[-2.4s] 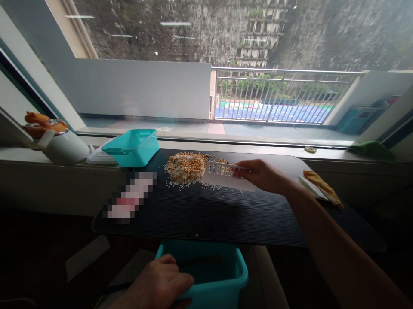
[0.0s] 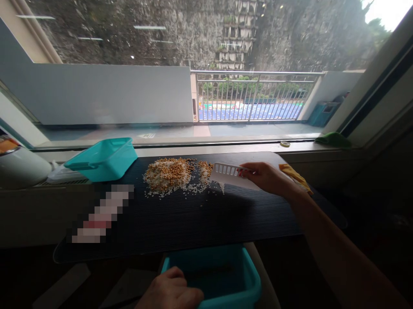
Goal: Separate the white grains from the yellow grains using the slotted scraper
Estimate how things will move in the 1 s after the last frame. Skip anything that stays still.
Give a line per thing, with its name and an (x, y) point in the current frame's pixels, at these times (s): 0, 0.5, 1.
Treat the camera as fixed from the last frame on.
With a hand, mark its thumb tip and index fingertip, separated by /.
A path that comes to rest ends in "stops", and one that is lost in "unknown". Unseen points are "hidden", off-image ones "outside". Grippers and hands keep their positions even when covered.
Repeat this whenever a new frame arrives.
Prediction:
white slotted scraper: (231, 175) (229, 179) (226, 209)
right hand: (242, 173)/(237, 173) (240, 176)/(235, 177) (242, 204)/(235, 204)

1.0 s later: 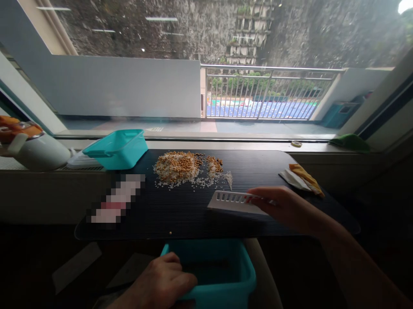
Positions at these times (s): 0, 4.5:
white slotted scraper: (235, 203) (245, 225)
right hand: (252, 199)/(244, 199) (265, 224)/(253, 223)

